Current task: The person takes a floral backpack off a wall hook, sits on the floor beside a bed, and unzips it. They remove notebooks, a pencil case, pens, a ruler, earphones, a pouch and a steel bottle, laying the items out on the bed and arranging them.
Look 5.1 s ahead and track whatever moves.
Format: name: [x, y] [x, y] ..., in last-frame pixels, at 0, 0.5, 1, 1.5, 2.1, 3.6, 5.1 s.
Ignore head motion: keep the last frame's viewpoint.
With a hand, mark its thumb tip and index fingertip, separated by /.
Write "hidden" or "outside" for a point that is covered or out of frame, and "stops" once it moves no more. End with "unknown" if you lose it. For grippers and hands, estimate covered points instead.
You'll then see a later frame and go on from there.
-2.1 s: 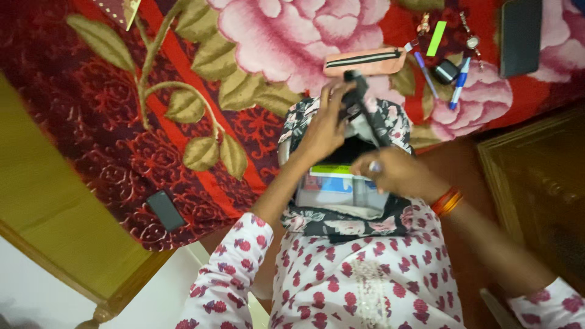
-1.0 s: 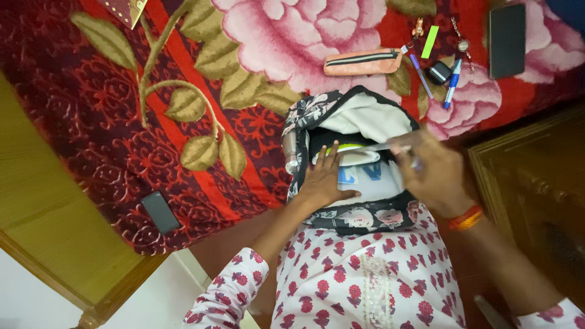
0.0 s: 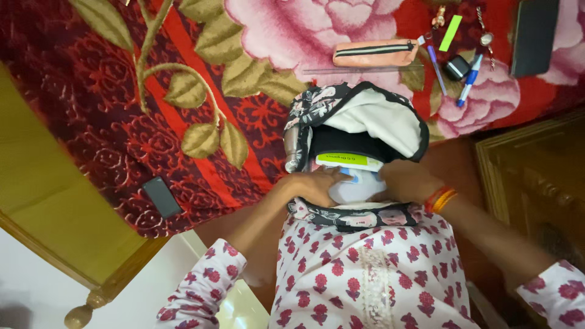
translucent plastic document folder: [355, 187] [358, 195] [368, 164] [367, 138] [341, 161] outside [364, 10]
left hand: [339, 209]/[348, 176] [323, 213]/[334, 185] [342, 163]/[328, 159] [338, 214]/[323, 210] [329, 182]/[324, 179] [337, 155]/[344, 138] [330, 156]/[348, 111]
right hand: [373, 196]/[384, 181] [386, 192]/[393, 187] [414, 183]/[403, 160] [424, 141]/[429, 122] [375, 194]/[371, 182] outside [367, 133]/[369, 125]

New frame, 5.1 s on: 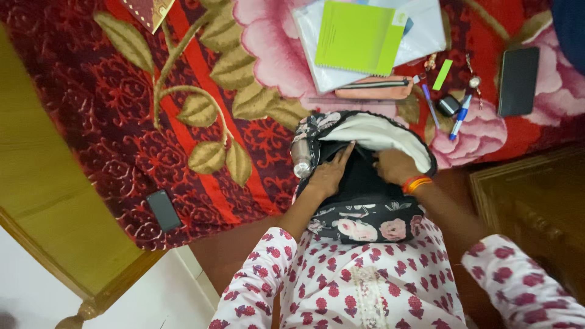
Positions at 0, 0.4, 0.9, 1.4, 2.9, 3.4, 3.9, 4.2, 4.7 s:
black floral backpack: [364, 178] [363, 178] [361, 178] [358, 181] [351, 192] [357, 180] stops
navy blue zip case: hidden hidden hidden hidden [382, 104] [341, 101] [313, 96] [316, 95] [321, 102]
white charger with cable: hidden hidden hidden hidden [381, 155] [372, 121] [379, 108] [373, 108] [373, 110]
left hand: [332, 183]/[351, 142] [352, 209]/[355, 187] [349, 178]/[349, 168] [349, 124]/[351, 111] [335, 136]/[345, 127] [340, 86]/[349, 87] [311, 79]/[318, 85] [305, 77]/[317, 83] [310, 83]/[314, 80]
right hand: [369, 164]/[370, 156] [369, 153]/[373, 145] [371, 167]/[369, 158] [363, 180]/[365, 176] [376, 124]/[374, 105] [369, 93]/[362, 97] [382, 77]/[379, 90] [384, 80]/[406, 73] [338, 145]/[335, 150]

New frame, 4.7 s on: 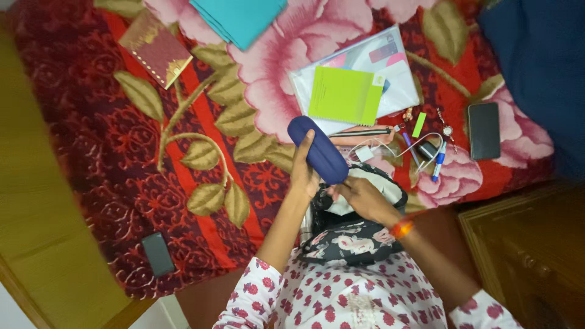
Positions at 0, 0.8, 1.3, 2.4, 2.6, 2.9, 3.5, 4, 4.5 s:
navy blue zip case: [318, 150] [341, 227] [338, 234] [339, 233] [337, 235] [336, 224] [331, 152] [349, 98] hidden
left hand: [309, 134]/[312, 131] [348, 238]/[344, 204] [338, 226]/[341, 214] [345, 229]/[343, 200] [346, 232]/[345, 208] [340, 210]/[341, 198] [309, 125]/[324, 129] [343, 132]/[345, 126] [316, 234]/[289, 220]
right hand: [335, 188]/[333, 193] [360, 174]/[354, 181] [357, 204]/[345, 198] [358, 206]/[347, 190] [360, 203]/[348, 193] [360, 201]/[359, 192] [343, 193]/[357, 180] [351, 135]/[362, 114] [340, 219]/[336, 198]

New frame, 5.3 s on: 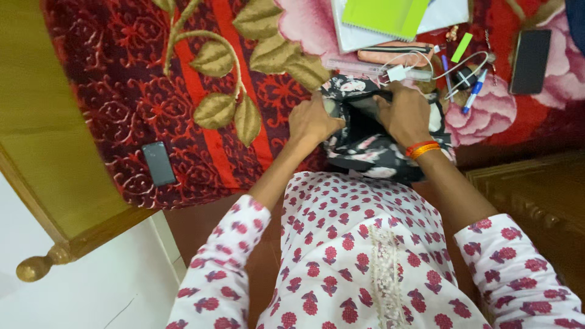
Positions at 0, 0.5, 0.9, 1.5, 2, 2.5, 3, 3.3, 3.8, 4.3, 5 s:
black floral backpack: [379, 130] [379, 130] [375, 130] [366, 135] [381, 164] [379, 187] [368, 183] [365, 175] [357, 172] [354, 169] [361, 167]
steel water bottle: [327, 107] [298, 53] [290, 46] [293, 86] stops
left hand: [341, 121]/[316, 97] [300, 37]/[276, 17] [296, 77]/[282, 61] [385, 162]/[386, 142] [358, 240]/[388, 239] [344, 264]/[389, 275] [325, 253]/[373, 271] [328, 231]/[377, 233] [373, 206]/[364, 196] [367, 208]/[353, 197] [394, 174]/[399, 171]
right hand: [376, 99]/[386, 93] [383, 99]/[394, 95] [394, 119]/[381, 111] [379, 104]/[382, 94] [423, 91]/[421, 87] [362, 168]/[368, 132] [381, 133]/[386, 106] [372, 144]/[375, 119] [385, 198]/[380, 192] [367, 196]/[368, 185] [419, 174]/[414, 167]

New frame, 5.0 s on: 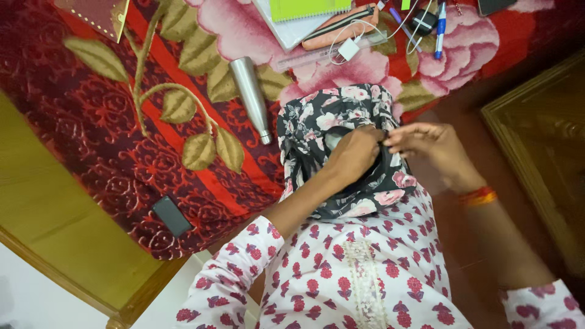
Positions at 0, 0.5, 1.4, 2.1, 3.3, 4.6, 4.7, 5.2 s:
black floral backpack: [344, 151] [343, 150] [347, 140] [352, 149] [349, 164] [345, 155] stops
left hand: [375, 148]/[380, 142] [369, 135]/[377, 128] [299, 136]/[299, 128] [297, 122]/[297, 121] [368, 137]/[364, 139] [325, 134]/[331, 97] [319, 139]/[331, 94] [313, 138]/[328, 97]
right hand: [402, 138]/[395, 133] [386, 139]/[379, 130] [388, 157]/[381, 141] [317, 209]/[307, 201] [369, 159]/[379, 138] [354, 129]/[343, 117] [340, 132]/[330, 117] [320, 127]/[319, 117]

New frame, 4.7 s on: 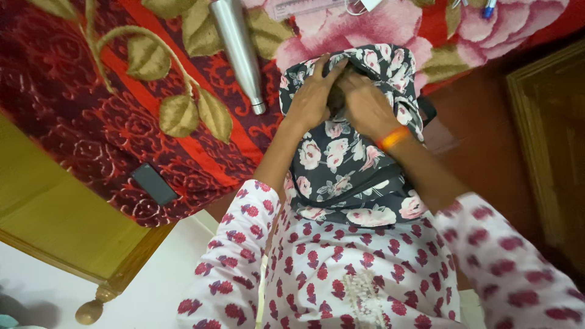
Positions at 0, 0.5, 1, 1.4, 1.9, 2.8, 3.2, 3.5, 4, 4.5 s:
black floral backpack: [353, 137] [347, 136] [355, 140] [358, 150] [367, 145] [361, 119] [355, 112] [357, 116] [355, 118] [358, 114]
bunch of yellow, blue and teal small items: [342, 86] [342, 89] [342, 92] [367, 87] [370, 74] [366, 19] [377, 15] stops
left hand: [324, 114]/[344, 59] [317, 115]/[340, 63] [315, 103]/[339, 64] [334, 107]/[340, 71] [340, 96]/[345, 72] [330, 109]/[340, 84] [330, 100]/[339, 53] [335, 101]/[339, 55] [324, 91]/[331, 57] [352, 79]/[357, 54]
right hand: [350, 107]/[340, 87] [324, 95]/[324, 82] [354, 101]/[342, 78] [364, 105]/[354, 79] [359, 96]/[360, 75] [379, 31]/outside [377, 34]/outside [353, 84]/[347, 69] [356, 95]/[355, 95] [423, 1]/[428, 5]

